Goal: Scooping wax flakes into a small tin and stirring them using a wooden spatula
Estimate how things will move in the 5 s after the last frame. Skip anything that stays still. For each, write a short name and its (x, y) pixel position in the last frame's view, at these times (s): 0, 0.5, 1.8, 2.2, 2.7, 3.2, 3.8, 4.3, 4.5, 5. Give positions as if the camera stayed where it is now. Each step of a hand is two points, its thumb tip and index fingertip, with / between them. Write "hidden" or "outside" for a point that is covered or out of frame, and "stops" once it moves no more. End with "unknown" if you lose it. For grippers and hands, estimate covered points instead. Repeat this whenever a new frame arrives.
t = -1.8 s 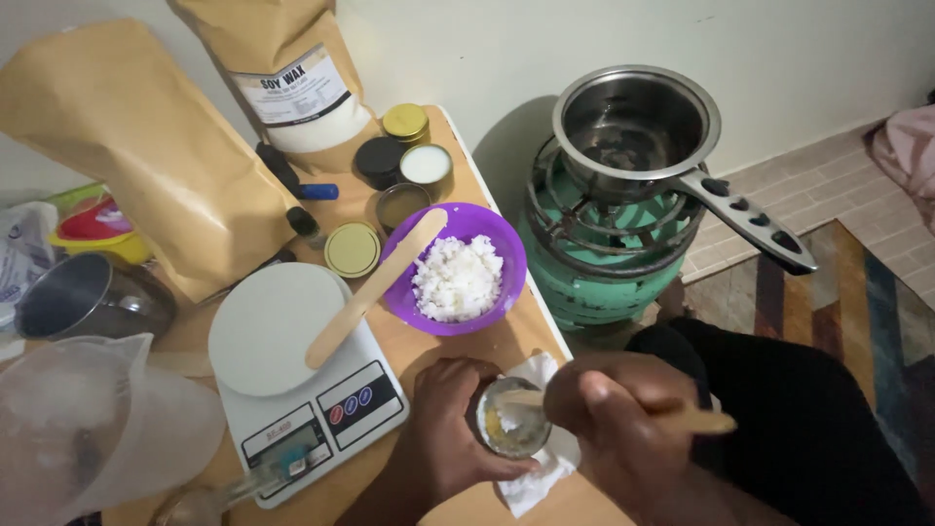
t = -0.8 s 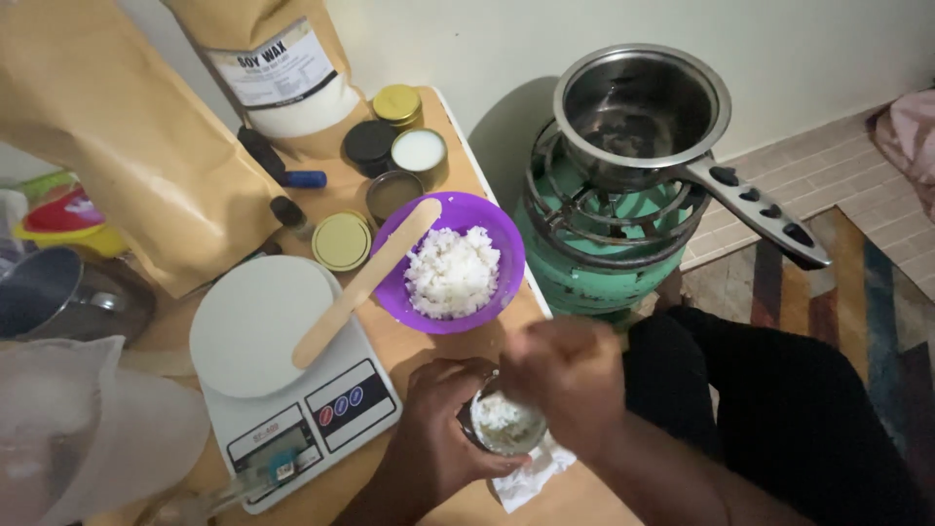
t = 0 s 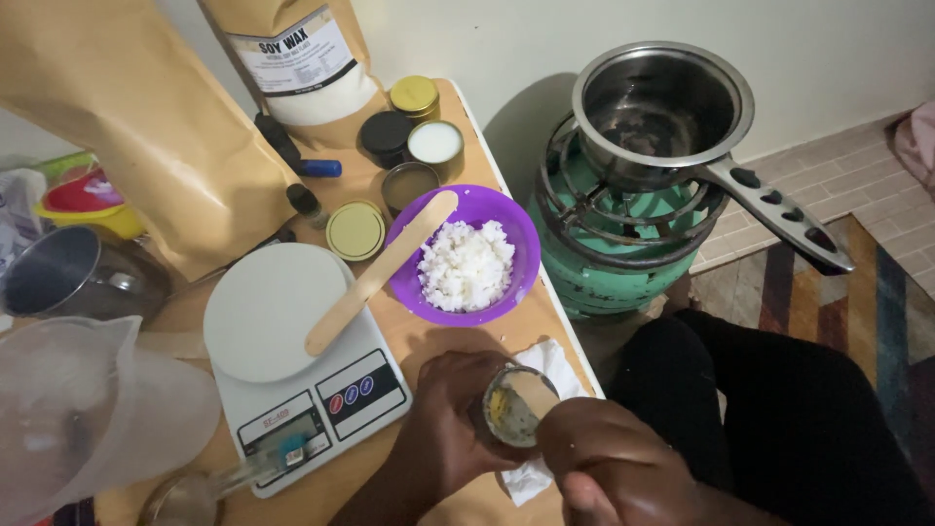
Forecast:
wooden spatula: (570, 431) (582, 351) (640, 435) (603, 389) (639, 446) (601, 427) (609, 418) (605, 454) (579, 479) (641, 398)
right hand: (568, 488)/(573, 492) (571, 293)/(580, 337) (616, 445)/(650, 474) (559, 385)/(613, 402) (609, 442)/(634, 482) (543, 401)/(535, 417) (585, 382)/(580, 426) (552, 430)/(553, 459) (511, 451)/(556, 492) (633, 352)/(631, 404)

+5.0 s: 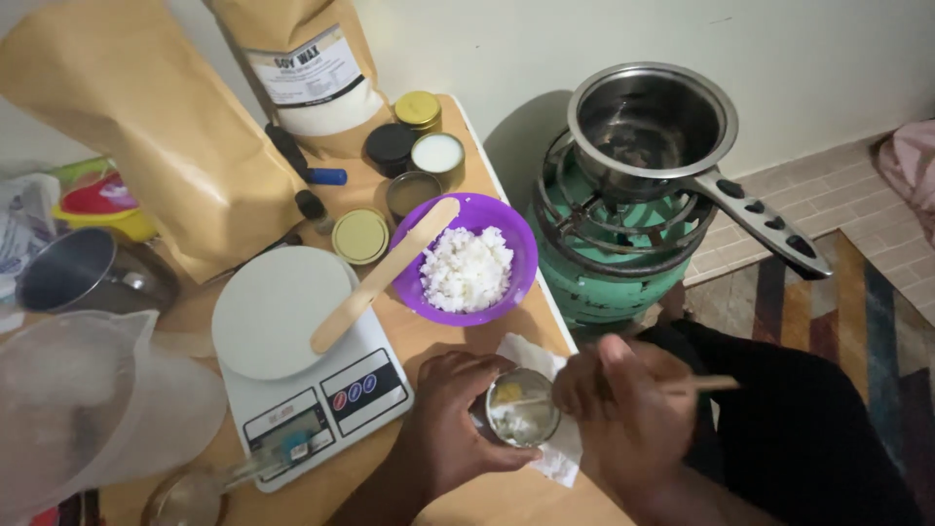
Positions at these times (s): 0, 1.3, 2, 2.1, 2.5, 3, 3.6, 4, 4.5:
wooden spatula: (621, 392) (645, 411) (556, 428) (559, 427) (607, 438) (608, 439) (587, 386) (622, 441) (567, 446)
left hand: (525, 456)/(513, 373) (520, 466)/(514, 380) (524, 467)/(507, 382) (521, 463)/(505, 384) (528, 460)/(508, 375) (522, 463)/(509, 385) (521, 459)/(512, 392) (522, 462)/(513, 380) (522, 470)/(518, 404)
right hand: (614, 349)/(612, 397) (652, 383)/(654, 448) (582, 461)/(574, 466) (576, 460)/(569, 480) (593, 432)/(592, 468) (600, 439)/(609, 481) (559, 366)/(559, 402) (601, 437)/(621, 478) (554, 447)/(563, 482)

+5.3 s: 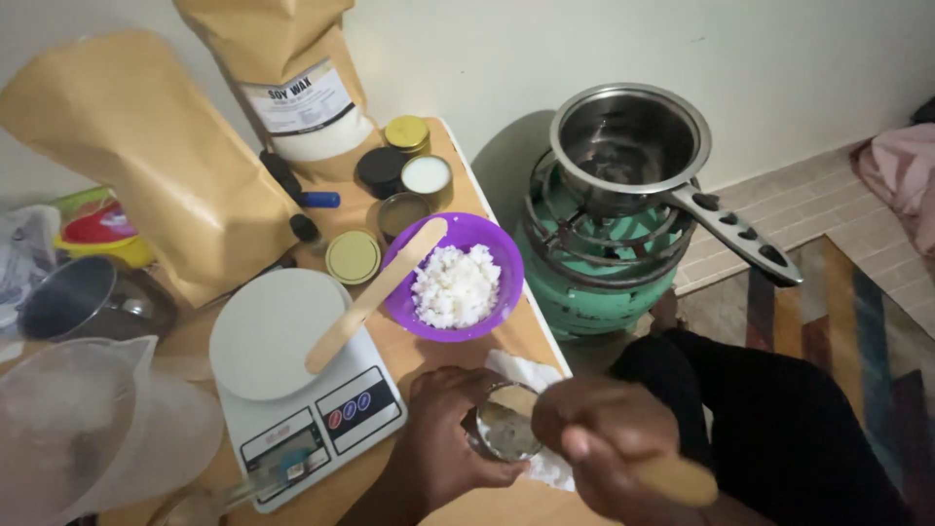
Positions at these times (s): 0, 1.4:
wooden spatula: (602, 441) (586, 395)
right hand: (568, 437)/(593, 473) (570, 367)/(590, 407)

